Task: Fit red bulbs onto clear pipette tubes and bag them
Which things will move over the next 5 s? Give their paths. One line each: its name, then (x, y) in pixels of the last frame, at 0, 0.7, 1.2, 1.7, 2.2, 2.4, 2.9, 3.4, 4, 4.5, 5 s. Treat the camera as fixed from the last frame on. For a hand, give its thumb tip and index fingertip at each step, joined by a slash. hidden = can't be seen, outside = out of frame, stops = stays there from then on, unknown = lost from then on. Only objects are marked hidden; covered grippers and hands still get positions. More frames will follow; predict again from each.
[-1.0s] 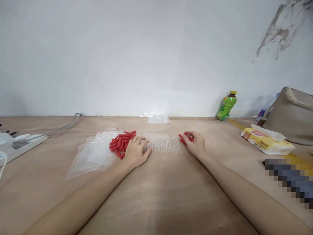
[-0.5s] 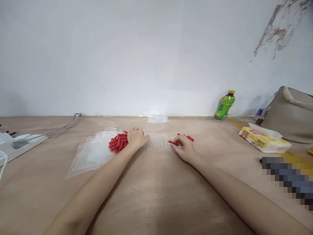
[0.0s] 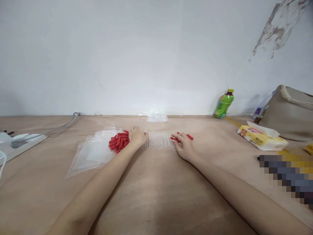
red rubber bulb: (174, 138) (171, 142) (166, 147) (166, 148) (165, 153) (165, 153) (167, 150) (167, 153) (166, 153) (170, 149) (182, 127)
clear pipette tube: (145, 140) (150, 143) (156, 147) (156, 149) (157, 152) (158, 153) (158, 150) (157, 152) (157, 153) (158, 148) (170, 135)
left hand: (146, 131)/(142, 134) (150, 147)/(153, 145) (152, 149)/(156, 147) (152, 150)/(157, 148) (151, 153)/(160, 152) (152, 153)/(160, 153) (154, 152)/(157, 148) (155, 153)/(157, 152) (156, 154)/(159, 152) (154, 151)/(156, 148) (154, 151)/(156, 144)
right hand: (173, 140)/(170, 136) (172, 144)/(167, 142) (165, 149)/(161, 146) (164, 152)/(161, 149) (165, 153)/(161, 153) (165, 155)/(161, 154) (166, 152)/(163, 151) (165, 155)/(163, 154) (163, 155)/(162, 156) (167, 150)/(164, 147) (179, 125)/(181, 119)

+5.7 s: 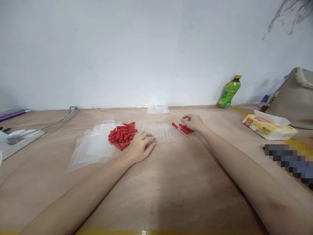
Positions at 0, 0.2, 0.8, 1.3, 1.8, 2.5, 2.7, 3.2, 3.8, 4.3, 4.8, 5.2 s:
red rubber bulb: hidden hidden (184, 120) (181, 123) (182, 122) (185, 121) (189, 117) (169, 142) (168, 145) stops
clear pipette tube: hidden hidden hidden hidden hidden (166, 128) (166, 125) (158, 142) (160, 145) stops
left hand: (155, 143)/(156, 140) (155, 143)/(157, 140) (155, 143)/(156, 140) (162, 132)/(160, 132) (172, 129)/(167, 127) (173, 126)/(167, 127) (164, 127)/(162, 128) (151, 145)/(156, 142) (153, 147)/(160, 144) (153, 147)/(161, 145) (153, 146)/(161, 143) (155, 148)/(163, 145)
right hand: (182, 120)/(182, 119) (184, 122)/(184, 124) (184, 121)/(182, 120) (174, 127)/(177, 123) (181, 124)/(179, 122) (183, 119)/(180, 120) (186, 117)/(187, 108) (169, 144)/(165, 143) (168, 147)/(165, 147) stops

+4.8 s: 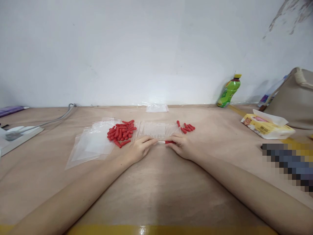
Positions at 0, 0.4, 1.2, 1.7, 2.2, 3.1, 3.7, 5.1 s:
red rubber bulb: (169, 142) (169, 143) (170, 143) (169, 143) (174, 133) (177, 123) stops
clear pipette tube: (159, 142) (160, 144) (160, 143) (158, 143) (162, 139) (183, 131) stops
red rubber bulb: hidden hidden hidden hidden hidden hidden (186, 124) (176, 129)
left hand: (152, 143)/(159, 141) (154, 146)/(162, 143) (155, 145)/(156, 142) (155, 146)/(158, 143) (158, 147)/(159, 138) (156, 145)/(158, 141) (157, 136)/(156, 135) (149, 142)/(149, 142)
right hand: (168, 144)/(164, 143) (167, 146)/(165, 145) (168, 145)/(167, 145) (166, 146)/(165, 145) (169, 135)/(168, 129) (179, 118)/(181, 116) (183, 124)/(186, 126) (175, 131)/(174, 127)

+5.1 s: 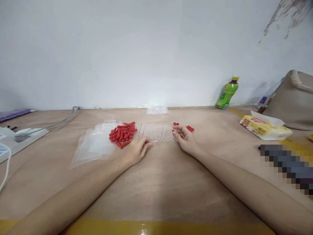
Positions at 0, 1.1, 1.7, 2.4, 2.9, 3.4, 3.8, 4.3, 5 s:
red rubber bulb: (175, 131) (166, 143) (166, 145) (169, 144) (168, 145) (166, 146) (178, 124) (181, 120) (182, 128)
clear pipette tube: (150, 142) (157, 143) (158, 145) (159, 144) (159, 146) (158, 146) (166, 133) (182, 131) (185, 137)
left hand: (149, 143)/(149, 143) (155, 145)/(158, 142) (156, 147)/(161, 144) (156, 147)/(159, 143) (157, 147)/(159, 146) (158, 148)/(160, 146) (156, 145)/(158, 138) (156, 147)/(160, 145) (157, 147)/(160, 147)
right hand: (174, 132)/(173, 129) (167, 145)/(162, 144) (167, 147)/(163, 146) (168, 145)/(167, 145) (166, 148)/(166, 148) (165, 148)/(164, 148) (174, 124)/(176, 119) (179, 122)/(178, 120) (188, 131)/(187, 130)

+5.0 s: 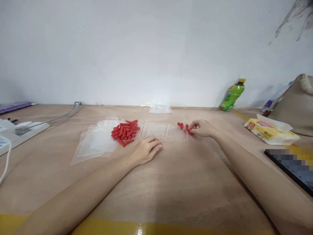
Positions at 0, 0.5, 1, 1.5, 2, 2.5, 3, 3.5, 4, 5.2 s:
red rubber bulb: (191, 131) (193, 129) (181, 130) (175, 149) (171, 145) (171, 146) (171, 150) stops
clear pipette tube: hidden hidden hidden (165, 131) (160, 144) (161, 146) (163, 148) (163, 148) (163, 146) (163, 149)
left hand: (160, 146)/(163, 146) (162, 146)/(162, 143) (169, 130)/(165, 129) (170, 127)/(167, 127) (151, 147)/(158, 142) (153, 147)/(160, 144) (155, 150)/(163, 147) (156, 149)/(163, 147) (154, 148)/(162, 145) (154, 150)/(165, 147)
right hand: (192, 131)/(191, 131) (190, 131)/(190, 131) (185, 133)/(184, 131) (176, 154)/(174, 147) (174, 147)/(168, 144) (173, 148)/(167, 146) (172, 152)/(167, 151) (170, 152)/(169, 153) (170, 148)/(168, 148) (171, 151)/(168, 151)

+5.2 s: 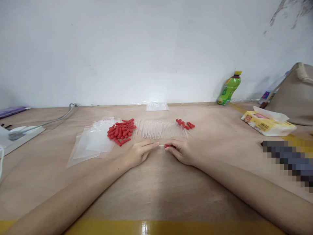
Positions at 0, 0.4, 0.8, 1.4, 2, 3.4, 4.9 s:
red rubber bulb: (168, 146) (169, 150) (168, 144) (167, 147) (190, 106) (188, 125) hidden
clear pipette tube: (159, 146) (159, 148) (158, 145) (157, 148) (191, 121) (190, 134) hidden
red rubber bulb: hidden hidden hidden hidden hidden (191, 125) (173, 141)
left hand: (150, 148)/(161, 145) (153, 151)/(161, 147) (154, 147)/(157, 145) (155, 150)/(159, 148) (156, 148)/(158, 138) (154, 144)/(156, 141) (158, 130)/(155, 130)
right hand: (167, 148)/(164, 148) (165, 151)/(164, 151) (167, 147)/(164, 147) (165, 150)/(162, 149) (188, 107)/(187, 106) (193, 126)/(194, 128) (184, 125)/(192, 130)

